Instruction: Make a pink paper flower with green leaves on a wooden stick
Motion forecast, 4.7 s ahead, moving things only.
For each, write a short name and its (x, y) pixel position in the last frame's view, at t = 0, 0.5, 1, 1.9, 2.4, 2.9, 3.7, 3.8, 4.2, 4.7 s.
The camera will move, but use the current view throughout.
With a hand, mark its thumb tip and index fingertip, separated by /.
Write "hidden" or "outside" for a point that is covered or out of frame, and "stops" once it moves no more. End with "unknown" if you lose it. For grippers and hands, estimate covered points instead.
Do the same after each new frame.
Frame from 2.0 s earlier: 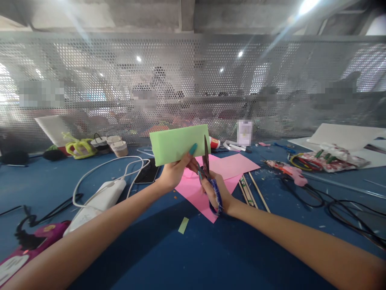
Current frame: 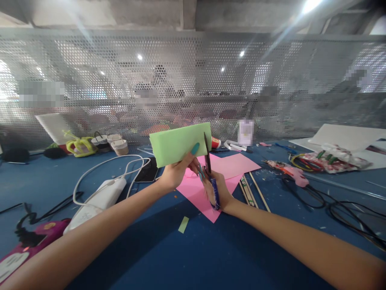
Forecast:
folded green paper sheet: (180, 143) (180, 142) (180, 143) (179, 141) (186, 146) (188, 151) stops
blue-handled scissors: (210, 172) (210, 171) (210, 172) (209, 171) (215, 166) stops
left hand: (196, 152)/(198, 166) (196, 152)/(198, 166) (197, 151)/(198, 166) (193, 148)/(197, 164) (200, 154)/(202, 172) (200, 156)/(195, 180) stops
right hand: (199, 174)/(202, 181) (201, 171)/(203, 183) (198, 177)/(203, 184) (201, 173)/(203, 181) (203, 167)/(208, 175) (201, 167)/(207, 174) (204, 168)/(207, 176) stops

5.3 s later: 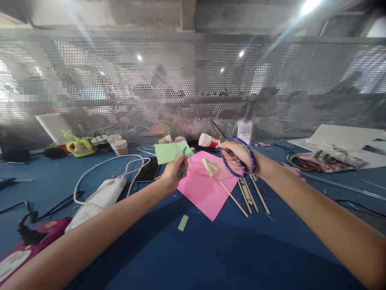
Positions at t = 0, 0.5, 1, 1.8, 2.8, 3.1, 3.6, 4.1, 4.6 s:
folded green paper sheet: (172, 151) (178, 161) stops
blue-handled scissors: (229, 145) (232, 167) (238, 167) stops
long green paper strip: (209, 167) (209, 167) (205, 161) (206, 162) (201, 175) (204, 170) (205, 166) (200, 167) (207, 172)
left hand: (186, 151)/(184, 164) (205, 185)/(202, 187) (201, 181)/(201, 180) (197, 168)/(193, 163) (204, 173)/(202, 178) (195, 165)/(196, 170) (203, 170)/(197, 178) (197, 165)/(192, 171) (206, 175)/(201, 181)
right hand: (215, 143)/(227, 155) (230, 167)/(235, 166) (204, 164)/(204, 171) (207, 160)/(214, 168) (201, 165)/(197, 167) (209, 157)/(205, 158) (203, 166)/(207, 169) (200, 172)/(204, 172) (203, 169)/(207, 170)

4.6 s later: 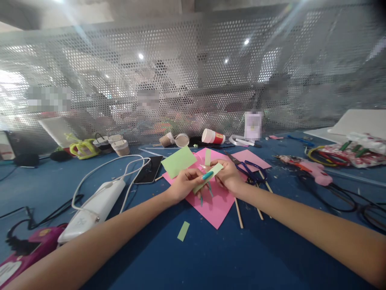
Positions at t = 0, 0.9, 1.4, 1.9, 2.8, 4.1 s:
long green paper strip: (207, 175) (203, 175) (201, 178) (198, 175) (201, 178) (202, 172)
left hand: (208, 177)/(204, 183) (207, 171)/(199, 170) (203, 169)/(199, 166) (196, 164)/(193, 163) (193, 162)/(200, 159) (205, 174)/(200, 166)
right hand: (205, 168)/(211, 170) (205, 164)/(206, 170) (205, 166)/(207, 170) (209, 161)/(210, 167) (206, 165)/(210, 165) (209, 160)/(219, 162)

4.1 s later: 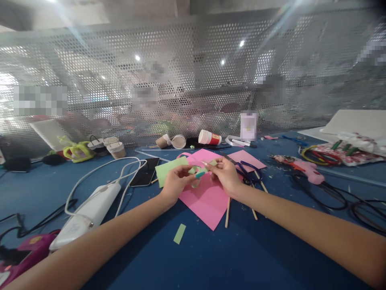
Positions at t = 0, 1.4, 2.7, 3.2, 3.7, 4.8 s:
long green paper strip: (198, 174) (194, 173) (196, 171) (198, 172) (199, 167) (204, 168)
left hand: (200, 176)/(196, 168) (192, 169)/(187, 165) (193, 170)/(188, 165) (194, 171)/(189, 166) (193, 168)/(190, 175) (201, 173)/(197, 184)
right hand: (205, 162)/(215, 163) (198, 174)/(196, 171) (201, 173)/(200, 169) (201, 169)/(202, 168) (201, 169)/(205, 166) (203, 161)/(204, 164)

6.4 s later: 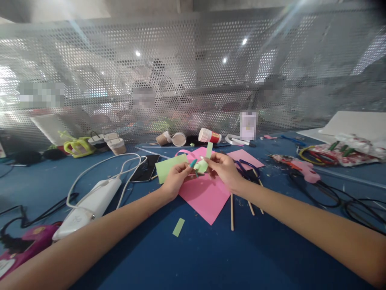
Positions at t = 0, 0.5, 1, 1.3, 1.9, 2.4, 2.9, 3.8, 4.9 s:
left hand: (196, 165)/(192, 172) (198, 167)/(195, 167) (206, 184)/(203, 162) (203, 178)/(202, 161) (206, 179)/(200, 166) (205, 179)/(202, 165) (205, 179)/(205, 166) (204, 177)/(201, 167) (198, 168)/(195, 164)
right hand: (203, 157)/(208, 164) (202, 163)/(208, 167) (200, 165)/(208, 171) (202, 162)/(210, 169) (199, 165)/(209, 172) (204, 160)/(213, 169) (206, 160)/(215, 169) (201, 163)/(204, 168) (202, 164)/(208, 174)

